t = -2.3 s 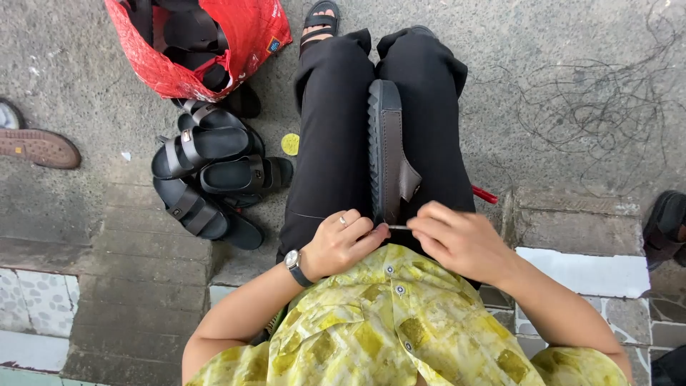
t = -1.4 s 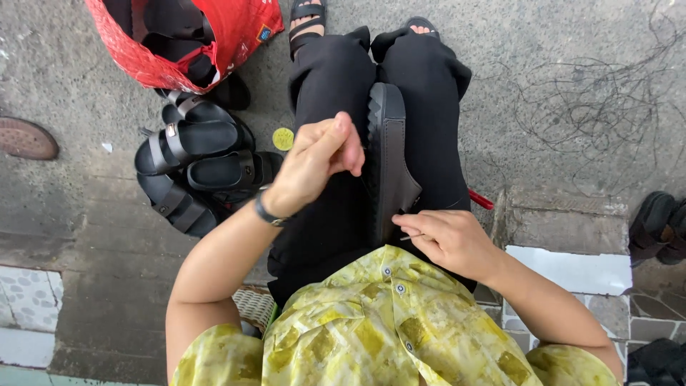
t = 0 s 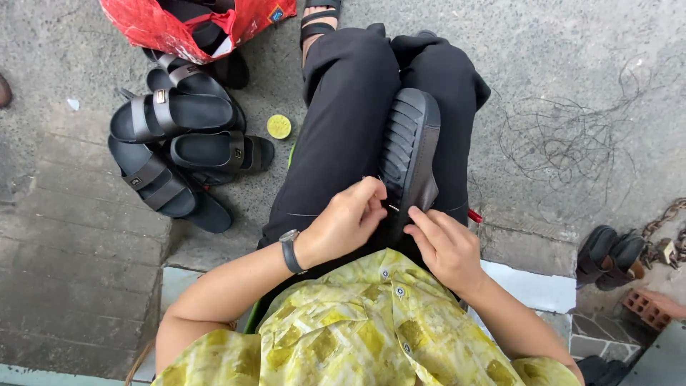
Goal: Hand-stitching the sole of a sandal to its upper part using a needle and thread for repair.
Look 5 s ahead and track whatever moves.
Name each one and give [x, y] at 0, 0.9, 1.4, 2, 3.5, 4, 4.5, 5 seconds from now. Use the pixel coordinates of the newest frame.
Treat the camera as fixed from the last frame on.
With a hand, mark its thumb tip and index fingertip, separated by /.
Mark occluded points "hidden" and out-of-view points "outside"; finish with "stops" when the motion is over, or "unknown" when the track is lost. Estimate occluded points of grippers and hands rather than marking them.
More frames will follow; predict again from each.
wooden-handled stitching awl: [407, 213] [538, 237] [566, 254] [448, 230] [413, 208] [444, 221] [427, 234] [445, 222]
dark stitching thread: [381, 195] [445, 219] [445, 215] [397, 179] [322, 170] [323, 188] [325, 206] [319, 201]
left hand: [383, 212]/[384, 196] [402, 232]/[402, 234] [400, 232]/[406, 217] [387, 90]/[406, 135] [393, 211]/[376, 205] [396, 204]/[393, 193] [400, 231]/[399, 235] [402, 213]/[383, 228]
right hand: [410, 228]/[412, 209] [527, 233]/[508, 226] [618, 234]/[613, 219] [430, 227]/[422, 217] [413, 219]/[415, 202] [445, 228]/[421, 209] [436, 236]/[431, 236] [435, 233]/[440, 186]

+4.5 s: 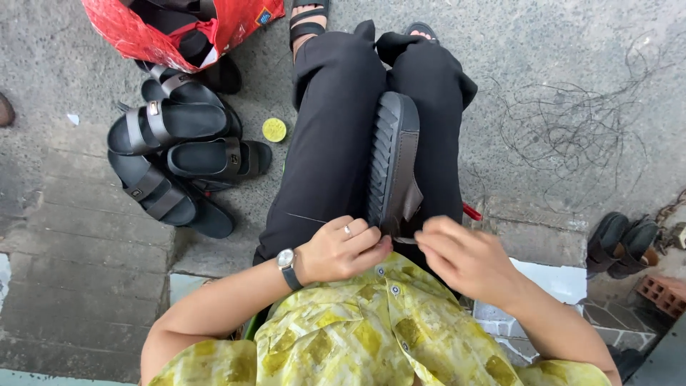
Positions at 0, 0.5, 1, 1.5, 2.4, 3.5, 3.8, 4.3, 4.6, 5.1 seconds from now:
wooden-handled stitching awl: [415, 242] [433, 230] [420, 220] [421, 212] [410, 214] [438, 238] [447, 245] [433, 211] [427, 209] [421, 207]
dark stitching thread: [311, 219] [304, 215] [361, 161] [316, 158] [283, 205] [440, 192] [407, 182] [352, 163] [318, 152] [319, 155]
left hand: [386, 241]/[386, 245] [387, 224]/[370, 239] [342, 95]/[325, 121] [386, 225]/[386, 159] [371, 230]/[381, 232] [388, 233]/[361, 194] [380, 192]/[398, 208] [361, 165]/[380, 125] [389, 223]/[391, 154] [390, 221]/[394, 156]
right hand: [424, 245]/[419, 244] [424, 240]/[426, 194] [428, 229]/[411, 203] [432, 218]/[403, 198] [404, 221]/[408, 203] [490, 216]/[486, 189] [429, 233]/[416, 225] [435, 209]/[407, 197] [431, 214]/[406, 195] [429, 213]/[409, 195]

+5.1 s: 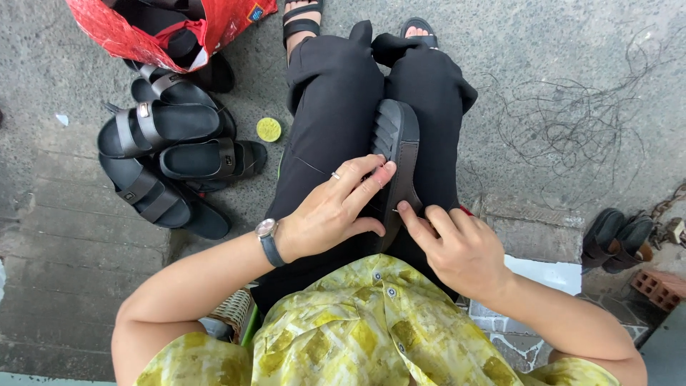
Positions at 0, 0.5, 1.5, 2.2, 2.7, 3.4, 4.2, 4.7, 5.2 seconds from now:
wooden-handled stitching awl: [418, 218] [400, 212] hidden [431, 234] [429, 214] [401, 207] [434, 223] [420, 212] [404, 210]
dark stitching thread: [313, 166] [299, 207] [431, 231] [361, 185] [306, 149] [296, 193] [356, 192] [292, 207] [277, 224]
left hand: [387, 233]/[391, 168] [376, 255]/[367, 250] [387, 245]/[377, 247] [372, 93]/[399, 148] [377, 218]/[380, 157] [373, 224]/[344, 228] [335, 196]/[363, 171] [386, 228]/[384, 176] [363, 244]/[366, 244]
right hand: [426, 224]/[405, 206] [405, 224]/[405, 208] [536, 248]/[512, 251] [422, 229]/[406, 219] [428, 220]/[401, 201] [408, 216]/[404, 200] [442, 226]/[410, 207] [428, 223]/[408, 205] [406, 220]/[407, 203]

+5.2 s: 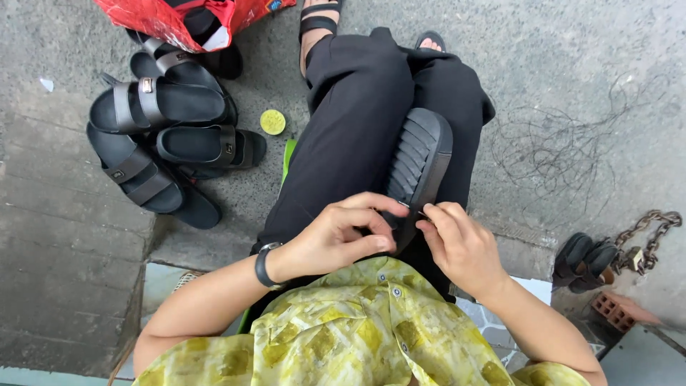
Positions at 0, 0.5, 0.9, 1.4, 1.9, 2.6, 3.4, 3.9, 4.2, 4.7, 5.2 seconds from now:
wooden-handled stitching awl: [422, 213] [512, 229] [426, 222] [428, 225] [433, 221] [439, 215] [422, 197] [425, 205] [459, 219] [505, 215] [444, 235]
dark stitching thread: [305, 214] [445, 209] [312, 211] [316, 205] [464, 208] [391, 154] [342, 137] [313, 188] [310, 190] [451, 200] [330, 198]
left hand: [391, 241]/[393, 243] [406, 233]/[404, 184] [410, 234]/[402, 241] [410, 228]/[396, 235] [395, 231]/[379, 193] [390, 72]/[364, 107] [411, 220]/[429, 154] [393, 215]/[409, 217] [398, 203]/[398, 191] [412, 222]/[411, 180] [414, 214]/[412, 220]
right hand: [422, 223]/[426, 207] [505, 222]/[468, 203] [443, 229]/[436, 222] [444, 231]/[439, 220] [578, 211]/[559, 211] [440, 219]/[432, 201] [434, 210]/[421, 194] [430, 216]/[432, 198] [459, 218]/[439, 204] [503, 218]/[475, 196] [442, 237]/[438, 213]

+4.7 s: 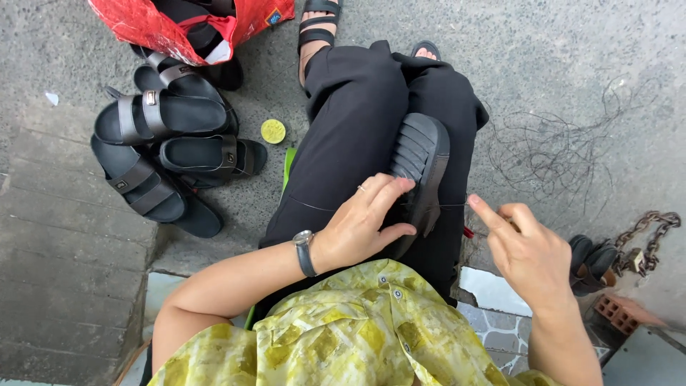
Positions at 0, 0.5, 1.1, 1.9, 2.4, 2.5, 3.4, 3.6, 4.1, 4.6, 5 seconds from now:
wooden-handled stitching awl: [504, 219] [444, 239] [450, 237] [454, 233] [665, 276] [671, 280] [461, 213] [460, 208] [437, 197] [432, 204] [433, 202]
dark stitching thread: [450, 205] [332, 205] [324, 197] [315, 194] [320, 193] [442, 221] [399, 164] [350, 132] [346, 140] [328, 186] [385, 160]
left hand: [413, 227]/[411, 186] [415, 219]/[413, 224] [424, 237]/[425, 176] [417, 236]/[416, 182] [405, 234]/[404, 177] [400, 240]/[381, 197] [349, 67]/[364, 50] [406, 211]/[425, 141] [409, 217]/[430, 141] [406, 233]/[398, 230] [402, 198]/[401, 180]
right hand: [502, 221]/[474, 200] [442, 241]/[439, 218] [435, 226]/[432, 218] [450, 233]/[451, 231] outside outside [458, 217]/[444, 200] [458, 205]/[435, 194] [441, 205]/[427, 186] [437, 213]/[440, 192] [443, 211]/[437, 192]

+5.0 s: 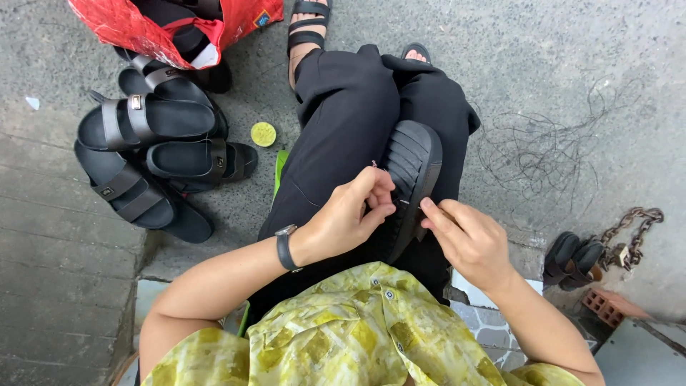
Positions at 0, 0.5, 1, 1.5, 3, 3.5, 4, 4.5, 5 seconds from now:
black-soled sandal with brown strap: [411, 184] [403, 183] [409, 184] [418, 186] [405, 190] [413, 191] [412, 189] [411, 187] [426, 172]
wooden-handled stitching awl: [422, 211] [435, 217] [435, 212] [452, 223] [432, 212] [449, 210] [418, 200] [447, 208] hidden
dark stitching thread: [374, 169] [373, 193] [309, 205] [333, 204] [378, 139] [347, 137] [346, 143] [338, 141] hidden
left hand: [391, 208]/[390, 190] [390, 224]/[389, 211] [387, 223]/[386, 199] [419, 228]/[414, 235] [368, 55]/[356, 60] [403, 224]/[419, 149] [403, 227]/[422, 151] [407, 224]/[422, 154] [412, 219]/[436, 155]
right hand: [432, 220]/[426, 202] [441, 223]/[413, 202] [432, 219]/[418, 202] [452, 228]/[440, 215] [431, 222]/[431, 195] [447, 215]/[422, 193] [426, 209]/[413, 193] [446, 216]/[426, 195] [435, 213]/[422, 201]

